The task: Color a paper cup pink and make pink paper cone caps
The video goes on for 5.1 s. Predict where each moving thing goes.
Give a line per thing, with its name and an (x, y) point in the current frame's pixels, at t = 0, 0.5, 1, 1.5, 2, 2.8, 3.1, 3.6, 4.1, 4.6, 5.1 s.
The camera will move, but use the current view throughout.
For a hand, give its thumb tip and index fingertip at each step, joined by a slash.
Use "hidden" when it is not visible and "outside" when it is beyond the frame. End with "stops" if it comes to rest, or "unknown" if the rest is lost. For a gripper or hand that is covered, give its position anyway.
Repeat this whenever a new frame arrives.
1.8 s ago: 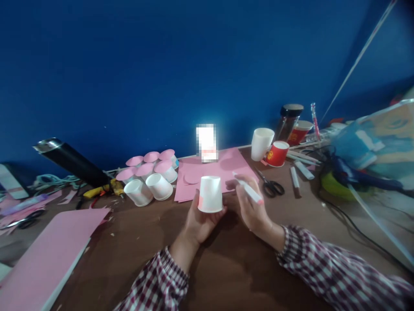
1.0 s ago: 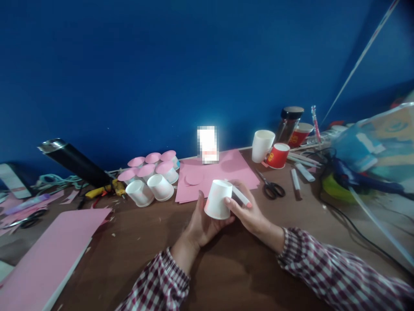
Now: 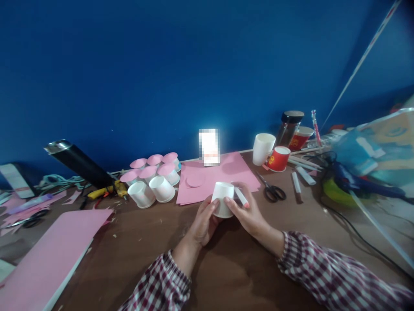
white paper cup with pink patch: (223, 199) (218, 197) (215, 194) stops
white marker with pink end: (241, 196) (247, 193) (254, 190) (247, 202) (244, 205) (242, 204) (244, 203) (244, 202) (243, 200) (241, 200) (245, 197)
left hand: (220, 199)/(226, 193) (213, 196)/(219, 194) (210, 193)/(216, 191) (209, 193)/(216, 193) (211, 194)/(217, 194) stops
right hand: (227, 197)/(232, 186) (235, 190)/(237, 181) (242, 189)/(236, 185) (233, 202)/(229, 202) (231, 205)/(227, 207) (230, 205)/(226, 208) (231, 203)/(228, 206) (231, 202)/(228, 205) (231, 202)/(229, 206) (230, 202)/(229, 208) (233, 198)/(231, 202)

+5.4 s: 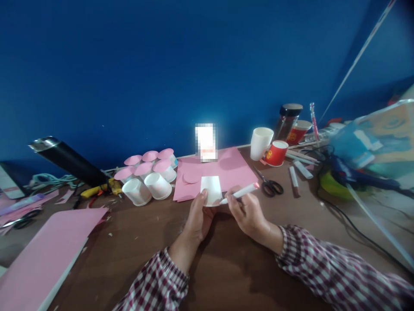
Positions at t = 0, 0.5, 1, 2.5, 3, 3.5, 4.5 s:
right hand: (229, 196)/(228, 202) (230, 194)/(229, 199) (231, 192)/(230, 198) (231, 187)/(230, 179) (225, 194)/(228, 181) (230, 189)/(232, 178) (230, 200)/(225, 203)

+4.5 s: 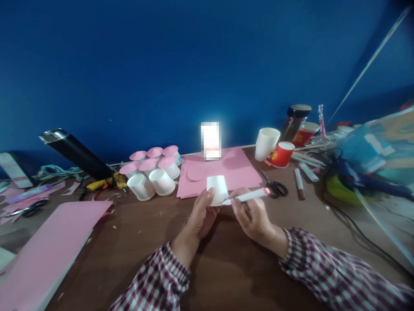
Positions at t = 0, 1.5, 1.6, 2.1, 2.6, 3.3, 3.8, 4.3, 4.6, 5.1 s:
white marker with pink end: (247, 196) (247, 194) (247, 194) (244, 194) (244, 192) (244, 190) (245, 190) (247, 188) (249, 186) (254, 189)
left hand: (214, 188)/(219, 187) (216, 189)/(223, 188) (216, 189)/(223, 187) (215, 188)/(223, 187) (213, 187)/(222, 188) (212, 187)/(222, 187) (211, 186)/(221, 185) (210, 186)/(220, 184) (207, 186)/(219, 184) (206, 185)/(218, 184)
right hand: (235, 199)/(230, 201) (233, 197)/(231, 200) (233, 197)/(231, 200) (232, 198)/(230, 202) (233, 196)/(230, 200) (233, 195)/(231, 198) (235, 193)/(233, 196) (237, 191)/(234, 194) (238, 190)/(237, 195) (242, 190)/(239, 195)

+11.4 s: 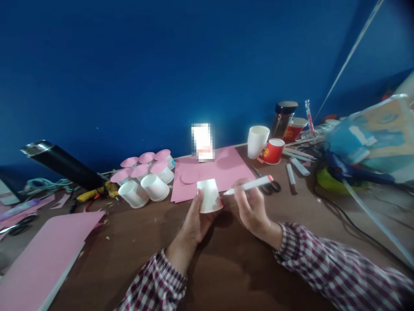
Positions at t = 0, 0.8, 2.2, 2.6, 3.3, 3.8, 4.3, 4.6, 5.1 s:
white paper cup with pink patch: (209, 195) (207, 189) (215, 197) (223, 187) (222, 187) stops
white marker with pink end: (249, 186) (234, 196) (239, 186) (245, 182) (244, 179) (241, 182) stops
left hand: (201, 189)/(212, 189) (198, 188)/(210, 183) (196, 188)/(223, 191) (200, 187)/(212, 186) (205, 188)/(214, 196) (206, 190)/(210, 191) (207, 191)/(210, 188) (210, 192)/(213, 188) (205, 192)/(212, 188)
right hand: (236, 186)/(233, 192) (224, 192)/(223, 183) (228, 185)/(226, 176) (235, 177)/(230, 174) (233, 177)/(233, 166) (230, 183)/(229, 169) (231, 180)/(231, 171) stops

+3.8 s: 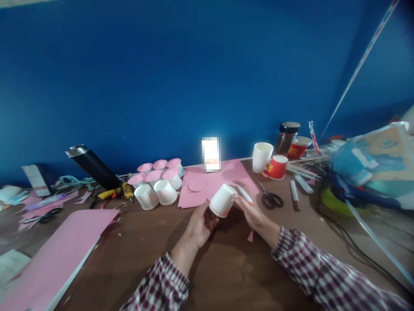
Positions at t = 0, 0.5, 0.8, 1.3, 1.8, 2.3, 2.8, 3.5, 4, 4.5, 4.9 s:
white marker with pink end: (244, 194) (244, 194) (244, 195) (244, 195) (244, 194) (247, 197) (238, 199) (238, 200) (238, 201) (238, 201) (242, 197)
right hand: (234, 193)/(234, 180) (235, 191)/(235, 183) (234, 191)/(235, 183) (234, 192)/(233, 184) (234, 191)/(235, 183) (237, 190)/(236, 185) (230, 196)/(229, 190) (229, 197)/(229, 190) (229, 197)/(229, 190) (229, 197)/(229, 189) (232, 192)/(233, 184)

